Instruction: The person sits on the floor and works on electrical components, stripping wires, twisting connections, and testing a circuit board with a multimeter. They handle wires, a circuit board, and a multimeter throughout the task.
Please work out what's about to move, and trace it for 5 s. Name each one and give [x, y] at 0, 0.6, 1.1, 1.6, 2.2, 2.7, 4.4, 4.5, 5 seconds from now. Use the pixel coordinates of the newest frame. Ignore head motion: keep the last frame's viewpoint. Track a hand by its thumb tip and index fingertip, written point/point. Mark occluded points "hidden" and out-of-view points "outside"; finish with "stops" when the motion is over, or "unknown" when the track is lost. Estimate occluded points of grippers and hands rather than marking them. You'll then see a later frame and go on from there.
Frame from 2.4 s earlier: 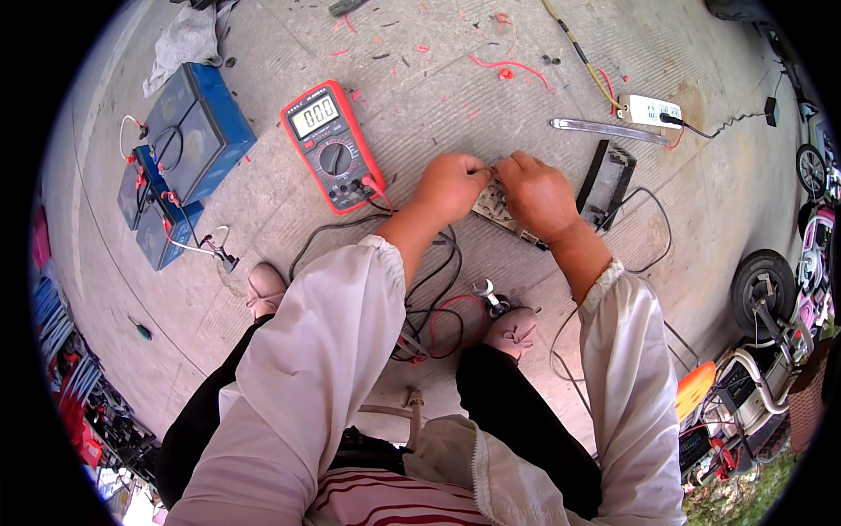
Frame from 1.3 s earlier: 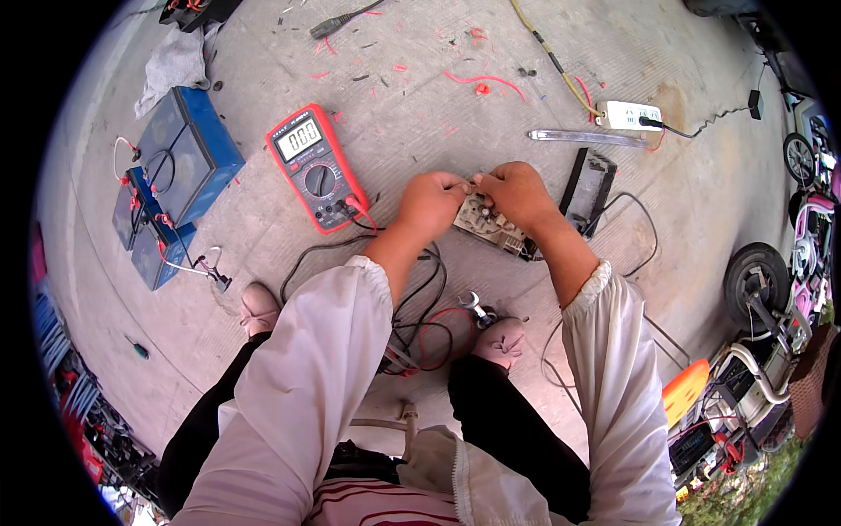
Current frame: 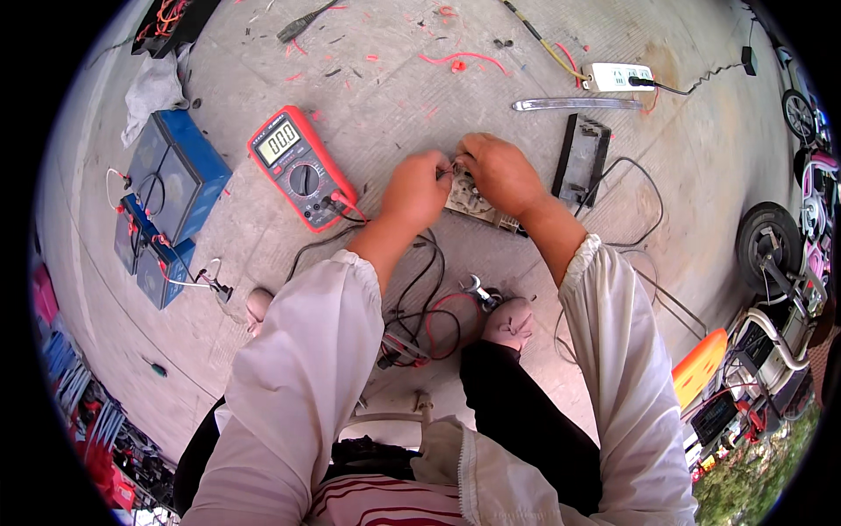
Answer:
black power cord with mains plug: [660, 200] [660, 200] [668, 209] [661, 205] [678, 205] [670, 146] [664, 203] stops
black charger output cable with connector: [423, 270] [424, 269] [292, 277] stops
left hand: [452, 176]/[448, 166] [448, 182]/[441, 168] [406, 203]/[403, 159] outside outside outside/[250, 511] outside unknown
right hand: [464, 162]/[468, 156] [467, 149]/[464, 141] [621, 179]/[623, 166] [553, 255]/[566, 250] [663, 122]/[663, 121] [637, 87]/[636, 87] [515, 334]/[515, 318] [477, 393]/[487, 374] [351, 375]/[362, 367]

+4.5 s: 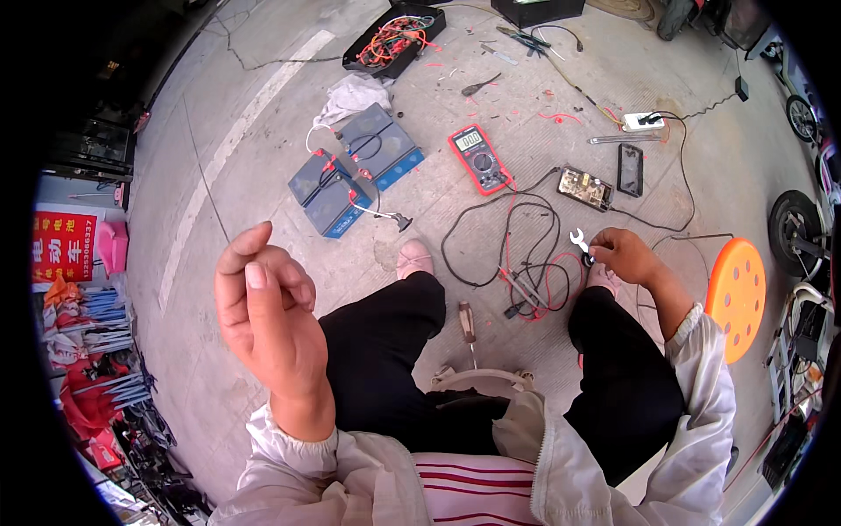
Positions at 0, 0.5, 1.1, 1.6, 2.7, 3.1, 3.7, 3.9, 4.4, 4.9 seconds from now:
black charger output cable with connector: [443, 247] [443, 247] [443, 247] [443, 247] [443, 247] [442, 248] [434, 238] [431, 233] [452, 208] [464, 212]
left hand: [264, 268]/[272, 231] [333, 262]/[341, 261] [392, 220]/[403, 230] [396, 220]/[406, 230] [389, 235]/[398, 239] [388, 237]/[397, 241] [390, 238]/[397, 241] [391, 237]/[398, 240] [393, 229]/[402, 236] [393, 227]/[402, 234]
right hand: [592, 251]/[596, 250] [484, 308]/[491, 310] [525, 334]/[528, 336] [495, 297]/[498, 299] [520, 343]/[523, 340] [511, 327]/[511, 321] [477, 345]/[474, 333] [501, 313]/[479, 322] [428, 267]/[416, 276] [408, 245]/[408, 253]

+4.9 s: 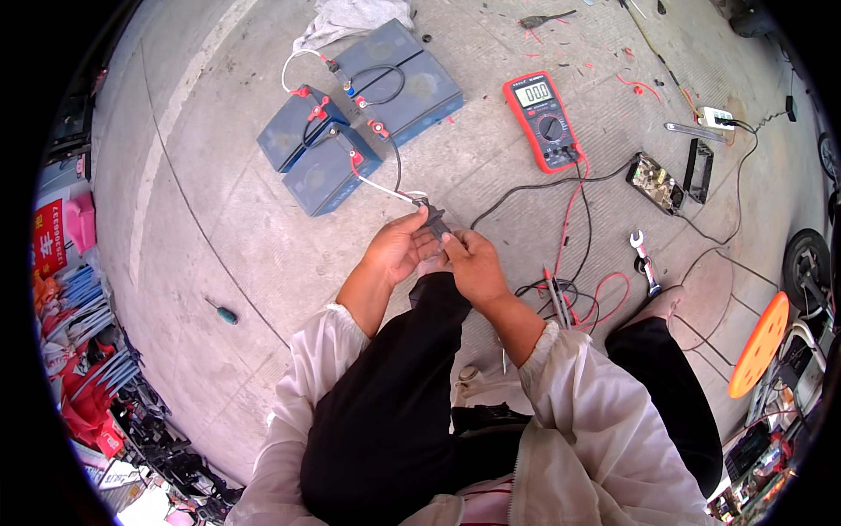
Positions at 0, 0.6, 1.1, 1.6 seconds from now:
right hand: [446, 237]/[443, 242] [438, 229]/[442, 235] stops

